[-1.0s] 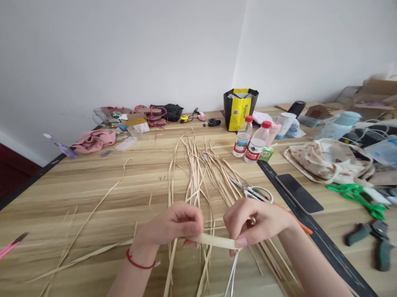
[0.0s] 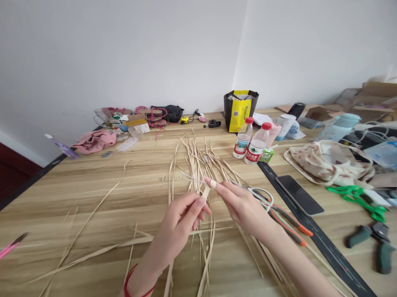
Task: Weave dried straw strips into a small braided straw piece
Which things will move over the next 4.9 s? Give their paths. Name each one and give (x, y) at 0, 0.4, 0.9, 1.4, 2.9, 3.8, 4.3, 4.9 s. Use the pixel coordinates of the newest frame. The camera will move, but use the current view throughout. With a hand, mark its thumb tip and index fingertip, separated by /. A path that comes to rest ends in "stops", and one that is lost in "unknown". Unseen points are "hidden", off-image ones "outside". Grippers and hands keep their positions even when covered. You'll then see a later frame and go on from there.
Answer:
braided straw piece on wire stem with trailing strip: (212, 186) (217, 185) (218, 187) (211, 182) (206, 187) (212, 186) (221, 185) (233, 191)
left hand: (205, 200)/(209, 216) (196, 200)/(197, 205) (195, 197)/(196, 202) (200, 203)/(199, 208) (201, 199)/(196, 210) (202, 200)/(197, 213) (204, 204)/(201, 208) (214, 202)/(219, 216)
right hand: (223, 197)/(205, 179) (218, 196)/(209, 173) (218, 198)/(208, 175) (228, 193)/(207, 174) (221, 198)/(202, 179) (213, 198)/(203, 177) (221, 193)/(209, 182) (214, 198)/(218, 210)

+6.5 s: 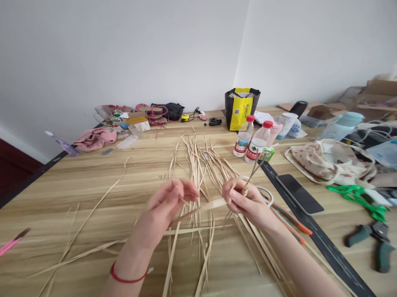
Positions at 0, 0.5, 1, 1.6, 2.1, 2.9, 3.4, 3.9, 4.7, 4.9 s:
braided straw piece on wire stem with trailing strip: (244, 192) (245, 180) (299, 159) (233, 188) (219, 179) (219, 179) (230, 171) (205, 200) (209, 190) (211, 189)
left hand: (185, 188)/(183, 202) (130, 167)/(130, 183) unknown
right hand: (229, 192)/(230, 202) (230, 182)/(232, 192) (279, 154)/(280, 161) (219, 192)/(226, 202) (222, 185)/(222, 182) (218, 194)/(210, 169) (231, 183)/(227, 154) (215, 213)/(191, 203) (212, 203)/(197, 190) (213, 201)/(199, 186)

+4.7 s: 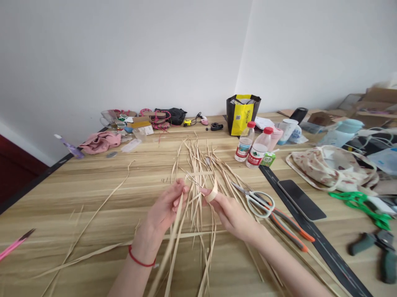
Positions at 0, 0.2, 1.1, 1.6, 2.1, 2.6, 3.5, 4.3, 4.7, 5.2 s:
braided straw piece on wire stem with trailing strip: (211, 193) (214, 193) (215, 190) (214, 191) (216, 191) (212, 189) (191, 192) (211, 205) (210, 209) (209, 209)
left hand: (187, 184)/(185, 187) (188, 184)/(187, 191) (202, 192)/(200, 190) (206, 197)/(210, 195) (211, 199)/(214, 191) (214, 198)/(210, 197) (194, 186)/(192, 186) (214, 205)/(211, 202) (213, 207)/(209, 206) (213, 204)/(211, 201)
right hand: (214, 207)/(200, 193) (215, 204)/(202, 190) (216, 198)/(205, 186) (213, 199)/(208, 205) (215, 193)/(214, 189) (213, 192)/(209, 193) (244, 212)/(251, 216) (216, 206)/(218, 207) (217, 213)/(222, 218) (218, 213)/(222, 218)

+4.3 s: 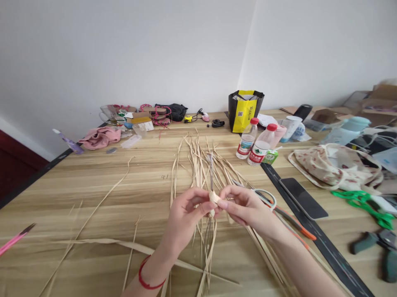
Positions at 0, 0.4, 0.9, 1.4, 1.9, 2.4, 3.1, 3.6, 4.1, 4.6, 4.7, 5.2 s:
braided straw piece on wire stem with trailing strip: (213, 203) (212, 206) (211, 207) (211, 202) (211, 203) (209, 205) (218, 200) (216, 199) (205, 191) (193, 190) (192, 191) (203, 195)
left hand: (217, 203)/(213, 200) (215, 205)/(211, 204) (215, 202)/(213, 199) (212, 197)/(212, 196) (214, 197)/(216, 197) (211, 198)/(216, 202) (215, 200)/(220, 202) (216, 206)/(221, 198) (201, 197)/(206, 194) (194, 183)/(200, 185) (193, 182)/(199, 186) (203, 193)/(211, 196)
right hand: (218, 204)/(220, 205) (220, 212)/(225, 216) (220, 212)/(224, 216) (220, 212)/(224, 219) (221, 211)/(228, 216) (220, 221)/(229, 223) (230, 197)/(232, 211) (229, 192)/(228, 205) (232, 195)/(225, 190) (227, 214)/(219, 216) (222, 222)/(215, 227) (244, 205)/(229, 200)

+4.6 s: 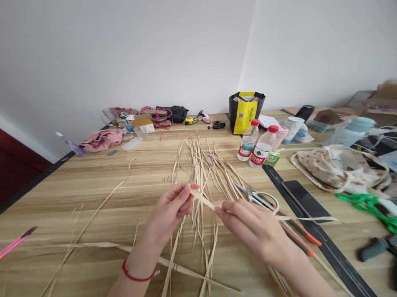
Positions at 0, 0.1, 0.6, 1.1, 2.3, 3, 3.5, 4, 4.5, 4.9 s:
braided straw piece on wire stem with trailing strip: (192, 194) (192, 195) (203, 199) (224, 220) (209, 197) (204, 191) (199, 185) (197, 188) (195, 185) (199, 188)
left hand: (193, 187)/(200, 189) (193, 186)/(199, 190) (203, 197)/(211, 200) (226, 228)/(228, 238) (212, 204)/(218, 194) (206, 198)/(213, 183) (202, 191)/(203, 176) (199, 198)/(201, 179) (200, 187)/(198, 178) (203, 196)/(204, 181)
right hand: (227, 220)/(219, 221) (223, 228)/(215, 233) (245, 211)/(229, 204) (240, 196)/(231, 195) (228, 198)/(222, 198) (224, 203)/(219, 179) (224, 202)/(222, 195) (233, 211)/(227, 212) (271, 182)/(264, 184) (275, 172)/(275, 184)

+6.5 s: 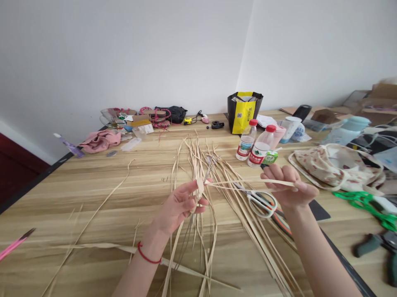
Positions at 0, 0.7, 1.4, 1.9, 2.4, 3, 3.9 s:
braided straw piece on wire stem with trailing strip: (199, 191) (211, 193) (218, 196) (220, 197) (201, 197) (212, 189) (232, 187)
left hand: (200, 203)/(205, 182) (214, 206)/(213, 191) (219, 203)/(219, 197) (221, 204)/(222, 206) (204, 190)/(205, 197) (210, 196)/(213, 192) (201, 194)/(187, 177)
right hand: (295, 181)/(294, 189) (230, 196)/(235, 200) (222, 198)/(231, 194) (222, 203)/(229, 188) (214, 220)/(216, 226) (209, 202)/(202, 194) (230, 195)/(229, 191)

